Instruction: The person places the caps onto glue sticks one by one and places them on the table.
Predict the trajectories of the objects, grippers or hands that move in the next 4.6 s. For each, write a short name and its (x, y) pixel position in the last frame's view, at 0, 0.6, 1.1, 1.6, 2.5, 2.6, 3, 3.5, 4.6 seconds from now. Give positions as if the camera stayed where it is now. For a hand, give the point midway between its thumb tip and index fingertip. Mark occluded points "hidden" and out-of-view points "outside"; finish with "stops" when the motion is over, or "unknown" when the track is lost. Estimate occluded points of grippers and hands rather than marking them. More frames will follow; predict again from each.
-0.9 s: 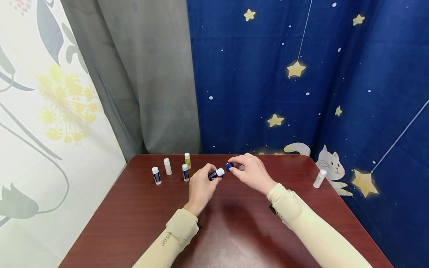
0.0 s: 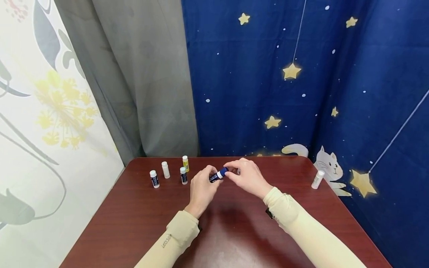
dark blue glue stick: (216, 176) (216, 177) (215, 178) (215, 178) (215, 180) (215, 180) (216, 180) (220, 177) (234, 167)
blue glue stick cap: (225, 171) (224, 172) (223, 174) (223, 174) (222, 177) (222, 178) (223, 176) (227, 172) (243, 161)
left hand: (216, 177) (216, 177) (217, 177) (217, 177) (217, 180) (217, 181) (218, 181) (213, 179) (183, 167)
right hand: (221, 171) (221, 172) (220, 173) (220, 174) (219, 178) (219, 178) (219, 177) (222, 172) (240, 161)

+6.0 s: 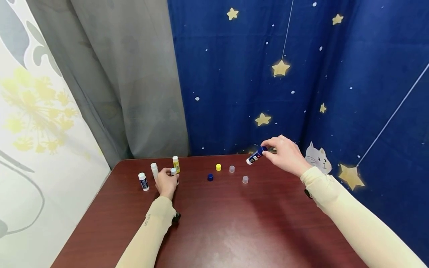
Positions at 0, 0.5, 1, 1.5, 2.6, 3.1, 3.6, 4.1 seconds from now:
dark blue glue stick: (254, 157) (260, 158) (268, 160) (273, 160) (296, 171) (299, 176) stops
blue glue stick cap: (262, 150) (268, 151) (275, 153) (280, 153) (299, 164) (301, 168) stops
dark blue glue stick: (174, 173) (173, 173) (173, 170) (174, 169) (181, 163) (184, 161) (187, 161) (190, 162)
left hand: (171, 172) (171, 175) (170, 171) (172, 168) (178, 162) (181, 160) (183, 161) (186, 162)
right hand: (259, 151) (264, 153) (270, 153) (276, 152) (297, 163) (298, 167) stops

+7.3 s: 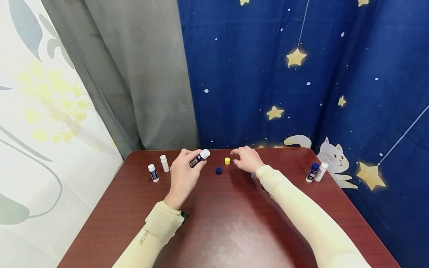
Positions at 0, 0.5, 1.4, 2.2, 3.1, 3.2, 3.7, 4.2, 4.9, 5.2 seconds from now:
blue glue stick cap: (219, 170) (219, 170) (217, 169) (217, 169) (221, 162) (221, 161) (223, 159) (226, 157) (230, 156) (230, 155)
right hand: (228, 158) (222, 161) (212, 171) (212, 170) (214, 164) (215, 164) (216, 161) (219, 159) (222, 155) (223, 155)

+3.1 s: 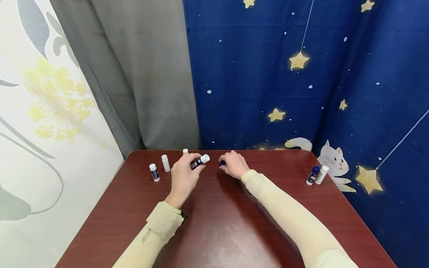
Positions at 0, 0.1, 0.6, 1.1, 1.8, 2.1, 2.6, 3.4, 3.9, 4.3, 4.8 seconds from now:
dark blue glue stick: (199, 162) (200, 162) (201, 162) (202, 162) (204, 163) (204, 163) (206, 163) (210, 164) stops
blue glue stick cap: (223, 163) (223, 162) (225, 160) (228, 157) (232, 156) (232, 155) (234, 156) (228, 158) (225, 160) stops
left hand: (200, 161) (200, 161) (201, 162) (203, 162) (204, 162) (204, 162) (206, 162) (208, 163) (211, 164) stops
right hand: (216, 165) (216, 165) (218, 162) (221, 160) (224, 156) (225, 156) (226, 156) (221, 158) (219, 159) stops

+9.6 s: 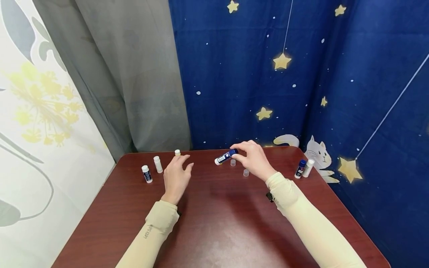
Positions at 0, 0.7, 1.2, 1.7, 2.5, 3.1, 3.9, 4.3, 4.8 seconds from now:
dark blue glue stick: (224, 158) (233, 161) (243, 162) (251, 163) (261, 161) (271, 161) (277, 164) (280, 165) (285, 168)
blue glue stick cap: (233, 152) (242, 155) (250, 157) (258, 157) (268, 154) (276, 155) (283, 157) (285, 158) (290, 160)
left hand: (187, 159) (169, 157) (159, 159) (148, 158) (143, 166) (143, 171) (143, 167) stops
right hand: (227, 153) (235, 157) (244, 158) (252, 158) (262, 155) (270, 156) (277, 158) (280, 159) (285, 161)

